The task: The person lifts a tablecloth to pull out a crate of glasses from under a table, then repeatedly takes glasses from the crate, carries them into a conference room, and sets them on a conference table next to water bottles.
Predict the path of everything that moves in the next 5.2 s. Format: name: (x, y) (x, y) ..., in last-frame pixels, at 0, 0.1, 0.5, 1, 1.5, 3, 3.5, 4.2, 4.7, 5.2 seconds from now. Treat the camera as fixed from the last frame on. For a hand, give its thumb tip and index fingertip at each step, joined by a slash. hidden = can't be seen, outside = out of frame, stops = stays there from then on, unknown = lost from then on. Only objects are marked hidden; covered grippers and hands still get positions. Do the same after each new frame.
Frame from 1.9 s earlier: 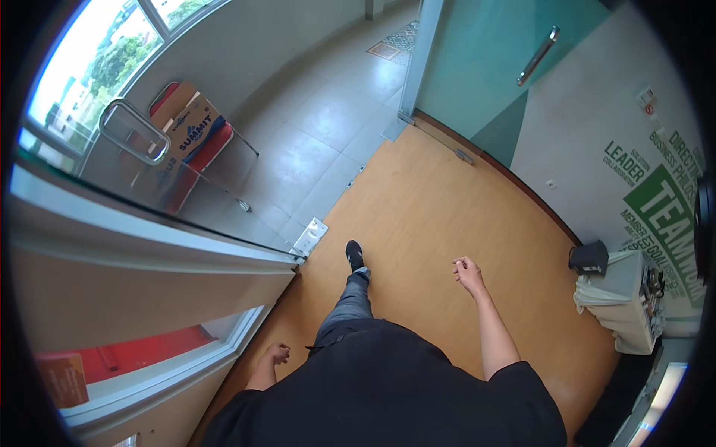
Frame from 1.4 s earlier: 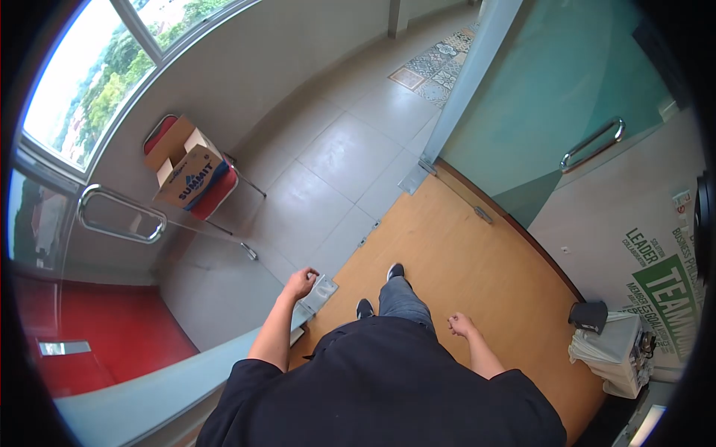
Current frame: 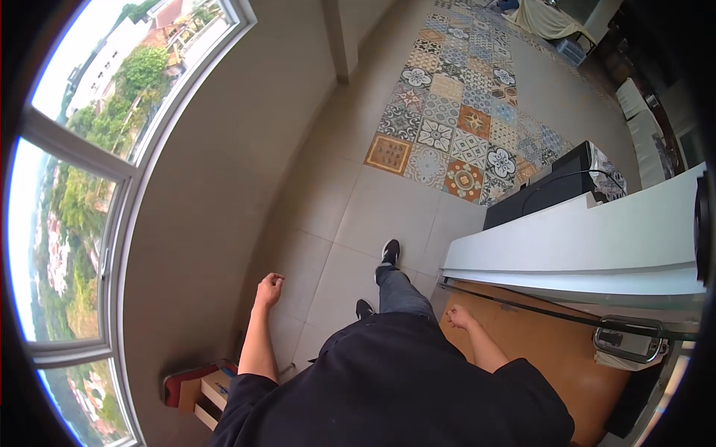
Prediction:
left hand: (282, 281)/(282, 279) (288, 243)/(289, 242) (318, 196)/(319, 199) (336, 108)/(334, 111) (432, 28)/(432, 30) (523, 27)/(522, 28) (519, 29)/(516, 30) (561, 26)/(561, 27) (555, 32)/(553, 32) (561, 35)/(560, 35)
right hand: (447, 311)/(447, 312) (445, 302)/(444, 304) (449, 208)/(449, 212) (463, 121)/(463, 124) (486, 124)/(484, 129) (549, 83)/(548, 85) (574, 59)/(573, 61) (580, 69)/(579, 71) (593, 63)/(592, 65) (593, 57)/(593, 58)

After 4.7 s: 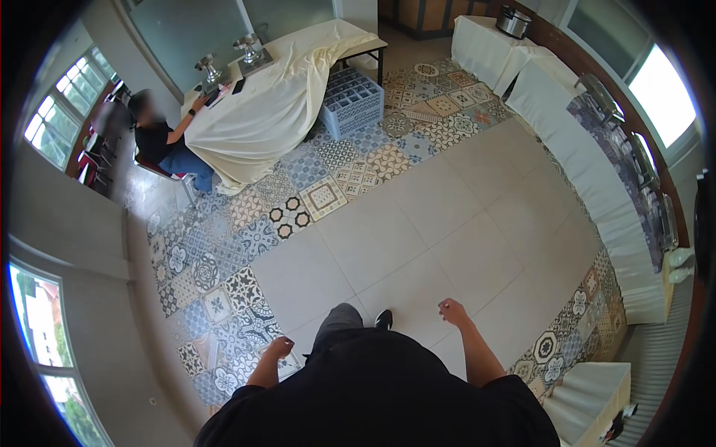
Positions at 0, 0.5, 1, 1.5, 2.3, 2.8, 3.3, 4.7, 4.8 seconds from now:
clear stemmed glass: hidden hidden hidden hidden (333, 103) (333, 103) (333, 102) (348, 84) (349, 83)
left hand: (293, 344)/(293, 344) (306, 267)/(307, 270) (324, 134)/(326, 134) (336, 164)/(337, 168) (337, 117)/(337, 119) (332, 97)/(330, 97) (338, 104)/(332, 100) (343, 91)/(343, 92) (345, 89)/(345, 90)
right hand: (440, 306)/(439, 306) (426, 224)/(426, 226) (445, 186)/(444, 191) (431, 114)/(431, 117) (395, 89)/(396, 92) (384, 86)/(384, 89) (383, 86)/(382, 88) (344, 77)/(348, 84) (345, 77)/(347, 83)

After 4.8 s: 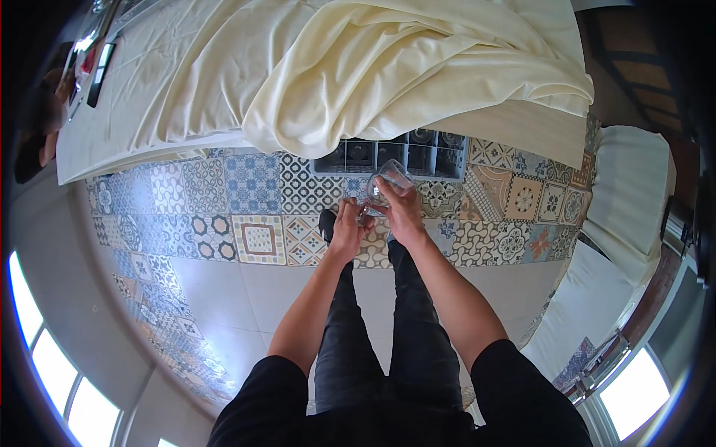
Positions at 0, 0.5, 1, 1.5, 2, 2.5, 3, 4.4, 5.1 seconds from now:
clear stemmed glass: (383, 188) (374, 193) (368, 213) (369, 218) (371, 222) (372, 228) (358, 327) outside outside
clear stemmed glass: hidden hidden hidden hidden hidden (466, 161) (450, 275) (117, 421) (145, 441)
left hand: (357, 206)/(357, 201) (387, 212)/(368, 174) (387, 226)/(366, 195) (391, 229)/(363, 200) (393, 233)/(364, 204) (399, 240)/(365, 204) (402, 338)/(346, 296) outside outside
right hand: (380, 181)/(386, 172) (369, 200)/(381, 178) (440, 140)/(447, 127) (435, 128)/(446, 113) (443, 125)/(448, 113) (481, 177)/(479, 179) (459, 310)/(448, 294) (131, 430)/(126, 426) outside/(150, 443)

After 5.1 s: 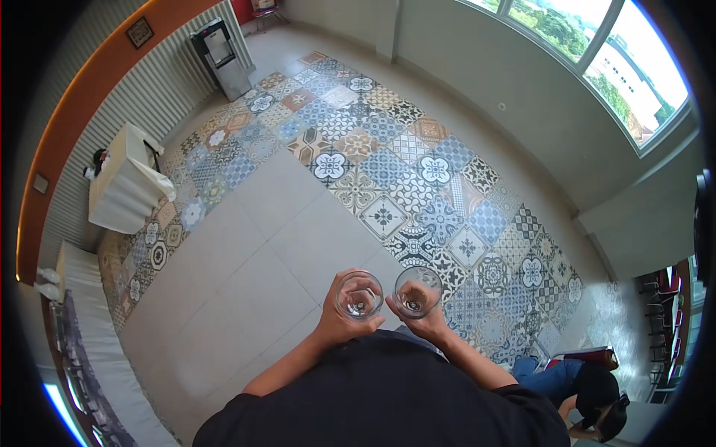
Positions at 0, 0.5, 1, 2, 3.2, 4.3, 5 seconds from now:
clear stemmed glass: (358, 295) (323, 132) (307, 57) (286, 14) outside outside outside
clear stemmed glass: (417, 292) (382, 138) (363, 59) (317, 12) outside outside outside
left hand: (382, 318)/(366, 274) (343, 145)/(333, 123) (323, 59)/(307, 51) (294, 14)/(287, 12) outside outside outside
right hand: (389, 301)/(403, 302) (362, 147)/(372, 148) (349, 65)/(359, 66) (308, 15)/(313, 16) outside outside outside

